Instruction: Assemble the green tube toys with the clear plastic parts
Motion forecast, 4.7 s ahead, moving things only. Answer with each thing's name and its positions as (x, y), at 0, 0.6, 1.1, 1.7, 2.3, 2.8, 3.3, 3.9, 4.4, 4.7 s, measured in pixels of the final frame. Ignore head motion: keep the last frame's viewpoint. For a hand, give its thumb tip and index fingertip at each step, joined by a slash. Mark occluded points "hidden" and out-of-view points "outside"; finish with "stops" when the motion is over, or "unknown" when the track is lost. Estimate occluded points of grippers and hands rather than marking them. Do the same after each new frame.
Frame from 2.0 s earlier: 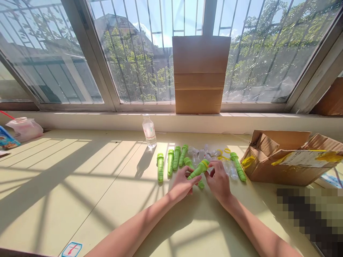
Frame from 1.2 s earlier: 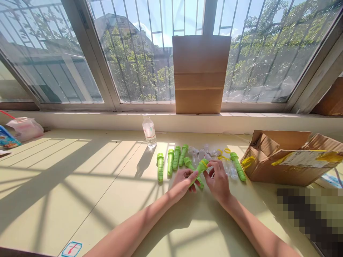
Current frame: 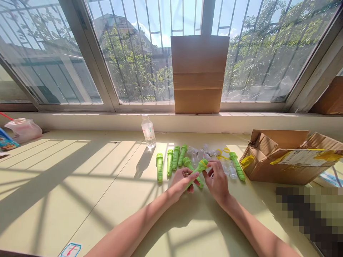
left hand: (201, 172)/(195, 178) (201, 175)/(197, 177) (199, 171)/(199, 183) (202, 176)/(197, 176) (203, 174)/(197, 179) (203, 178)/(195, 176) (203, 174)/(198, 181) stops

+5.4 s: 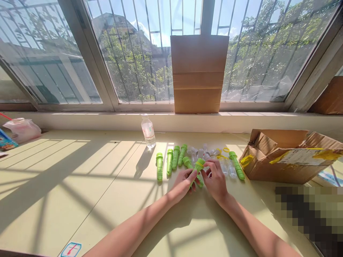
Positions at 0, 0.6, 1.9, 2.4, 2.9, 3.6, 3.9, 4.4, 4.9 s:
green ribbed toy handle: (195, 173) (194, 174) (191, 177) (188, 173) stops
left hand: (201, 171)/(202, 180) (199, 169)/(198, 179) (195, 166)/(195, 182) (190, 162)/(196, 169) stops

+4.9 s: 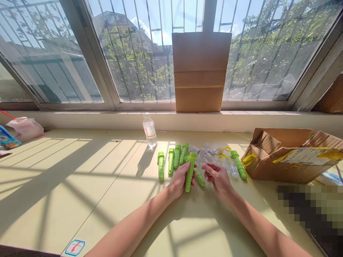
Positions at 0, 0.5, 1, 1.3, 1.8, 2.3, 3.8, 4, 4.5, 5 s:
left hand: (191, 160)/(197, 168) (192, 162)/(197, 168) (195, 164)/(199, 166) (198, 166)/(196, 163) (198, 168)/(193, 161) stops
right hand: (203, 165)/(202, 167) (203, 166)/(201, 163) (201, 168)/(199, 158) (201, 169)/(198, 158) (209, 166)/(205, 160) (212, 164)/(210, 161) (207, 165)/(206, 161) (206, 165)/(206, 162) (205, 165)/(206, 170) (211, 164)/(207, 158)

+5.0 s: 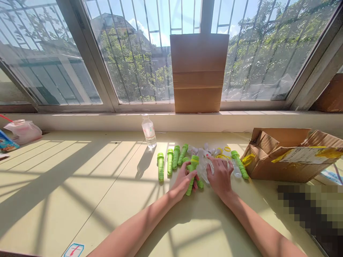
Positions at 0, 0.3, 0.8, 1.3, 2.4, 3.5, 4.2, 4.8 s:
green ribbed toy handle: (192, 175) (194, 175) (197, 171) (201, 174) (198, 172) (189, 164) (193, 166) (194, 170)
translucent white plastic insert: (211, 166) (212, 165) (215, 164) (214, 167) (211, 162) (193, 150) (204, 156) (208, 169)
clear ribbed plastic tube cover: hidden hidden hidden hidden hidden (210, 166) (216, 165) (226, 163)
left hand: (198, 171)/(194, 163) (200, 172)/(196, 163) (198, 178)/(200, 165) (198, 182)/(202, 168) (197, 178)/(197, 174) (191, 169)/(191, 164) (194, 171)/(195, 163) (193, 176)/(199, 167)
right hand: (210, 164)/(207, 158) (214, 163)/(212, 161) (222, 162)/(220, 159) (221, 159)/(218, 159) (213, 167)/(216, 151) (206, 170)/(207, 170) (222, 160)/(221, 156) (234, 165)/(234, 155)

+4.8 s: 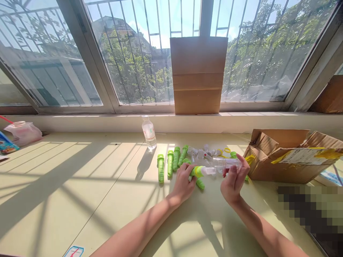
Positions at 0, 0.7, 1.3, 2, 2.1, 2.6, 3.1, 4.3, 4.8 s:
clear ribbed plastic tube cover: (226, 164) (212, 169) (209, 166) (210, 171) (209, 171) (209, 170) (208, 171) (209, 170) (212, 170)
left hand: (193, 177)/(199, 168) (191, 177)/(197, 171) (189, 176)/(195, 169) (189, 178)/(195, 174) (189, 178)/(194, 174) (189, 178)/(194, 175) (188, 177)/(193, 176) (187, 177)/(193, 174) (191, 180)/(197, 175)
right hand: (234, 166)/(234, 156) (213, 170)/(211, 162) (213, 166)/(211, 161) (217, 168)/(210, 157) (215, 167)/(208, 159) (217, 168)/(207, 159) (217, 171)/(206, 163) (205, 170)/(210, 175) (215, 171)/(214, 159)

